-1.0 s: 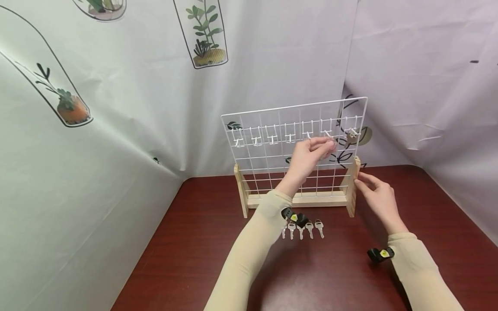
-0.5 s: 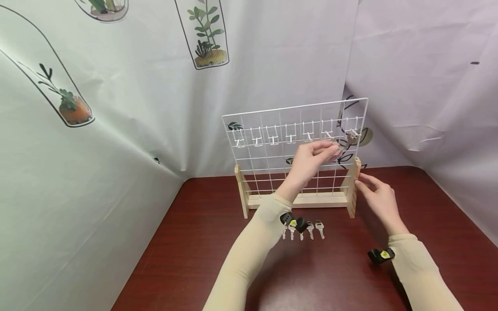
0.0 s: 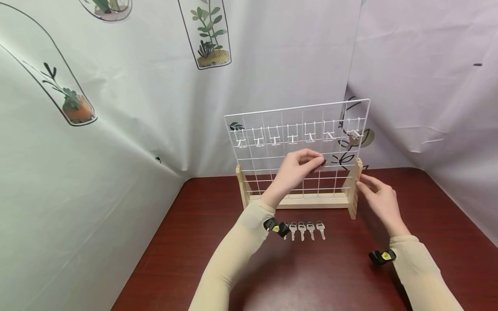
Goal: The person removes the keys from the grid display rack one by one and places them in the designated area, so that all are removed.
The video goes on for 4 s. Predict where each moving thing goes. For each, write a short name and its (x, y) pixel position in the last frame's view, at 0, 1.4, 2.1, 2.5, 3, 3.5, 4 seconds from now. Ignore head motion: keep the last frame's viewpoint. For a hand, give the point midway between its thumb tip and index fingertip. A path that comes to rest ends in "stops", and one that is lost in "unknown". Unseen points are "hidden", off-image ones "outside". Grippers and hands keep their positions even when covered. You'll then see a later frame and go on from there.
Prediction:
silver key with ring: (322, 164) (259, 198) (264, 215) (268, 224) (273, 228) stops
left hand: (322, 159) (259, 194) (261, 213) (266, 221) (271, 225) stops

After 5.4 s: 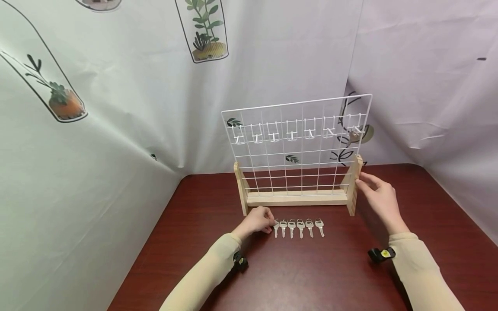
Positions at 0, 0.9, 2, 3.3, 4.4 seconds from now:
left hand: (272, 226) (272, 226) (277, 197) (328, 158) (358, 138)

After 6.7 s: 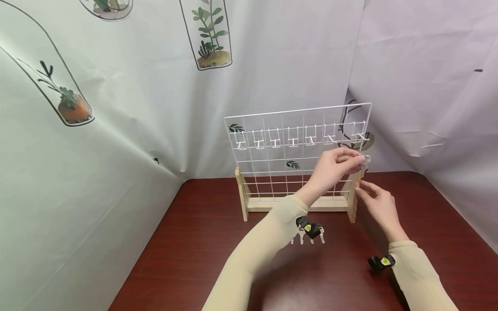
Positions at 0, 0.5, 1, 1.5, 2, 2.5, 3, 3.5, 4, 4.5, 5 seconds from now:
silver key with ring: (366, 163) (335, 182) (304, 194) (276, 203) (269, 213) (263, 224) (263, 230) (267, 232) stops
left hand: (363, 159) (337, 176) (304, 188) (276, 199) (266, 209) (259, 219) (261, 225) (261, 228) (264, 230) (265, 234) (265, 235)

